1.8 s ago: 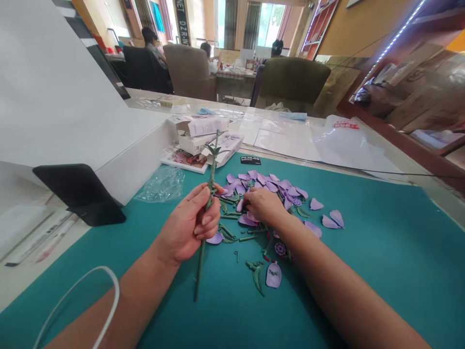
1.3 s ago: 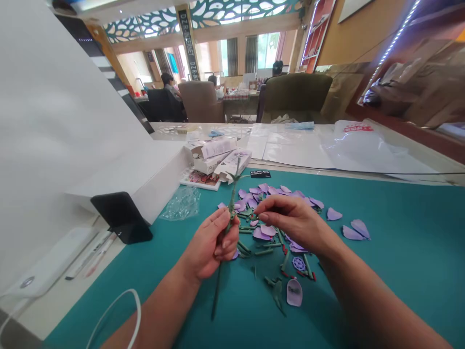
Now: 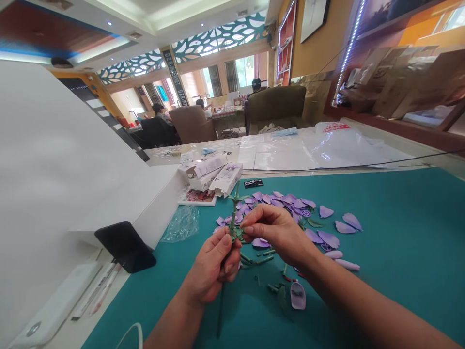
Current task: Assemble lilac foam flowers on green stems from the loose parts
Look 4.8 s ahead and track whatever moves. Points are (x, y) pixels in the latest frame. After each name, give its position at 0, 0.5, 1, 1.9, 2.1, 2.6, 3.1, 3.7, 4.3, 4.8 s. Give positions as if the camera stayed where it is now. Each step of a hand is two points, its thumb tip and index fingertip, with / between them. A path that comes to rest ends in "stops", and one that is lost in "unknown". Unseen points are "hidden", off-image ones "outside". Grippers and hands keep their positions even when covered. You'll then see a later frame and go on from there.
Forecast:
green flower stem with leaves: (230, 250) (229, 250) (226, 248) (231, 250) (228, 248) (223, 252) (220, 239) (219, 247) (220, 254) (223, 257)
small green connector: (240, 231) (238, 233) (235, 234) (237, 236) (235, 231) (232, 238) (230, 233) (231, 239) (231, 236) (233, 235)
small red connector peg: hidden hidden hidden hidden hidden hidden hidden (276, 238) (245, 229) (239, 234)
right hand: (242, 232)/(248, 228) (240, 236)/(246, 231) (238, 233)/(242, 229) (236, 239)/(244, 239) (236, 228)/(239, 233) (231, 239)/(234, 239) (293, 244)/(290, 250) (288, 248)/(287, 255) (246, 237)/(240, 233) (238, 239)/(239, 233)

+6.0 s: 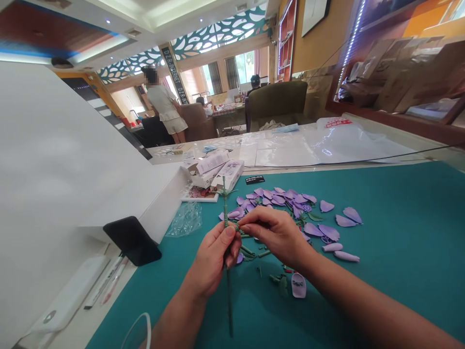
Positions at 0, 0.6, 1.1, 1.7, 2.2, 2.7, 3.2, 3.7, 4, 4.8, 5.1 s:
green flower stem with leaves: (227, 247) (232, 251) (227, 243) (227, 242) (221, 235) (217, 235) (217, 233) (217, 236) (218, 238) (225, 243) (236, 233)
small green connector: (235, 227) (236, 226) (231, 227) (233, 226) (226, 225) (223, 221) (223, 221) (224, 220) (225, 221) hidden hidden
small red connector peg: (239, 228) (239, 228) (237, 226) (237, 224) (229, 222) (227, 219) (226, 218) (227, 219) (228, 220) (238, 221) (254, 217)
left hand: (236, 223)/(237, 240) (241, 223)/(239, 240) (234, 219)/(240, 233) (233, 222)/(241, 233) (229, 217)/(230, 234) (227, 217)/(229, 231) (226, 216)/(229, 229) (226, 215)/(230, 230) (225, 216)/(230, 232) (235, 217)/(238, 234) (252, 209)/(251, 227)
right hand: (242, 226)/(238, 229) (241, 228)/(242, 232) (294, 196)/(293, 200) (296, 202)/(296, 206) (286, 216)/(282, 220) (300, 203)/(295, 205) (315, 201)/(310, 202) (275, 212)/(270, 214) (272, 212)/(269, 214) (256, 217)/(258, 209) (263, 217)/(262, 214)

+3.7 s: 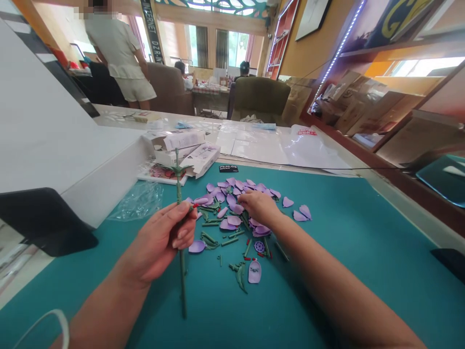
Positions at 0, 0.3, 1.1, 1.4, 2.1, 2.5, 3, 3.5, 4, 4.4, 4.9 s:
green flower stem with leaves: (180, 225) (180, 228) (189, 233) (205, 222) (205, 217) (207, 214) (208, 215) (209, 216) (209, 217) (213, 219) (215, 216)
small red connector peg: (195, 206) (196, 207) (208, 210) (229, 206) (229, 204) (231, 206) hidden hidden hidden hidden hidden
left hand: (195, 202)/(196, 218) (194, 202)/(197, 221) (205, 204)/(206, 223) (229, 197)/(223, 217) (230, 199)/(222, 216) (230, 200)/(222, 215) (231, 201)/(223, 217) (232, 203)/(223, 217) (232, 203)/(225, 215) (231, 203)/(228, 212) (238, 207)/(226, 217)
right hand: (244, 203)/(238, 205) (241, 204)/(237, 205) (229, 207)/(231, 199) (238, 207)/(237, 204) (235, 216)/(236, 203) (236, 214)/(231, 200) (240, 212)/(234, 201) (238, 212)/(231, 203) (232, 212)/(225, 205) (236, 208)/(226, 200) (236, 211)/(228, 205)

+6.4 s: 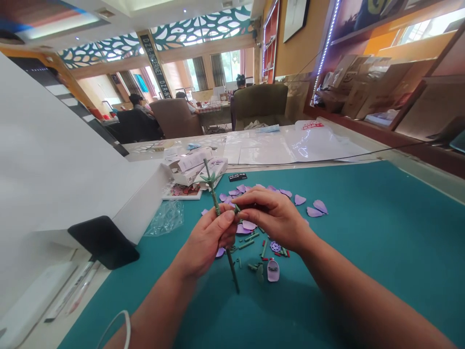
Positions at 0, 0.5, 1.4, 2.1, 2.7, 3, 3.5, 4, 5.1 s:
green flower stem with leaves: (221, 223) (190, 204) (202, 218) (207, 220) (206, 221) (206, 223) (208, 222) (210, 210) (203, 211)
green ring-shaped flower base: (236, 208) (208, 196) (219, 207) (226, 209) (225, 210) (226, 213) (228, 212) (230, 210) (223, 207)
lilac foam bud: hidden hidden (237, 211) (240, 204) (238, 206) (238, 207) (240, 207) (242, 203) (233, 200)
left hand: (237, 209)/(231, 220) (209, 199)/(203, 208) (219, 204)/(211, 215) (225, 208)/(217, 218) (226, 211)/(219, 220) (227, 211)/(221, 221) (228, 212)/(222, 221) (232, 211)/(222, 221) (224, 206)/(215, 217)
right hand: (238, 212)/(229, 208) (257, 195)/(251, 196) (237, 215)/(237, 215) (238, 205)/(235, 205) (236, 208)/(234, 206) (236, 209)/(234, 209) (235, 209)/(233, 210) (236, 209)/(232, 204) (248, 224)/(247, 226)

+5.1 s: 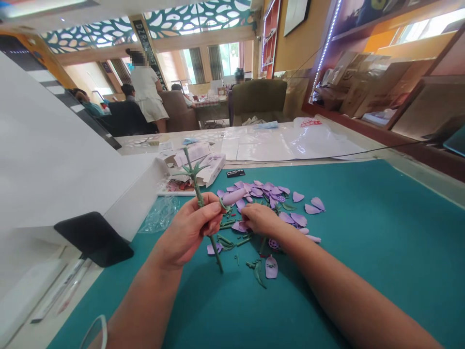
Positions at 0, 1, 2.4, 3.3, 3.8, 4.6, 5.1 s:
green flower stem with leaves: (203, 207) (204, 215) (204, 213) (192, 202) (193, 201) (204, 216) (208, 225)
green ring-shaped flower base: (223, 204) (216, 203) (223, 203) (209, 192) (211, 194) (226, 217) (232, 228)
lilac foam bud: (234, 197) (228, 194) (233, 193) (219, 182) (221, 183) (240, 213) (249, 226)
lilac foam petal: (240, 227) (250, 203) (241, 202) (224, 189) (226, 191) (245, 226) (253, 240)
lilac foam petal: hidden hidden hidden hidden (269, 218) (257, 199) (251, 210)
left hand: (225, 203)/(215, 214) (218, 200)/(210, 211) (223, 198)/(216, 213) (212, 189)/(200, 205) (214, 192)/(200, 206) (226, 215)/(222, 222) (230, 229)/(226, 234)
right hand: (246, 221)/(245, 223) (249, 198)/(249, 201) (238, 203)/(249, 211) (249, 195)/(247, 201) (274, 216)/(269, 215) (255, 200)/(254, 202) (252, 207)/(253, 212)

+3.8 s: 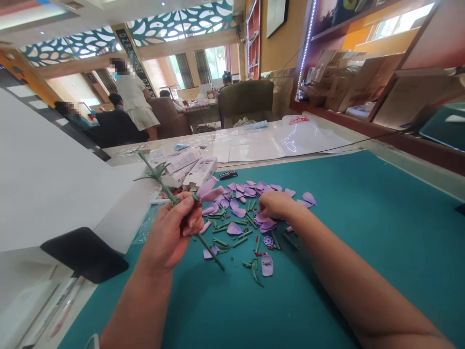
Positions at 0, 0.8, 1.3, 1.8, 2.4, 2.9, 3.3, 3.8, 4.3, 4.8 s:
green flower stem with leaves: (179, 207) (191, 221) (196, 230) (195, 230) (196, 232) (196, 232) (197, 232) (196, 233) (192, 236) (188, 226)
green ring-shaped flower base: (197, 199) (213, 221) (221, 231) (221, 231) (223, 231) (223, 230) (223, 230) (223, 232) (221, 231) (214, 224)
lilac foam bud: (207, 187) (227, 215) (237, 227) (238, 228) (240, 228) (239, 227) (239, 227) (239, 228) (238, 227) (229, 218)
lilac foam petal: (212, 195) (233, 228) (242, 241) (243, 241) (245, 241) (245, 239) (245, 239) (245, 241) (243, 240) (236, 231)
lilac foam petal: (262, 217) (244, 200) (237, 212) (237, 212) (238, 213) (237, 212) (238, 213) (238, 215) (236, 214) (232, 205)
left hand: (200, 196)/(187, 211) (212, 219)/(211, 226) (218, 232)/(215, 237) (218, 232)/(215, 238) (219, 235)/(218, 238) (220, 234)/(217, 237) (221, 233)/(217, 238) (220, 236)/(218, 240) (217, 233)/(214, 241) (209, 225)/(208, 232)
right hand: (267, 214)/(263, 213) (241, 201)/(241, 203) (237, 208)/(239, 213) (235, 208)/(238, 215) (241, 205)/(240, 215) (241, 205)/(240, 215) (240, 205)/(240, 216) (239, 207)/(239, 219) (237, 207)/(234, 215) (247, 192)/(239, 196)

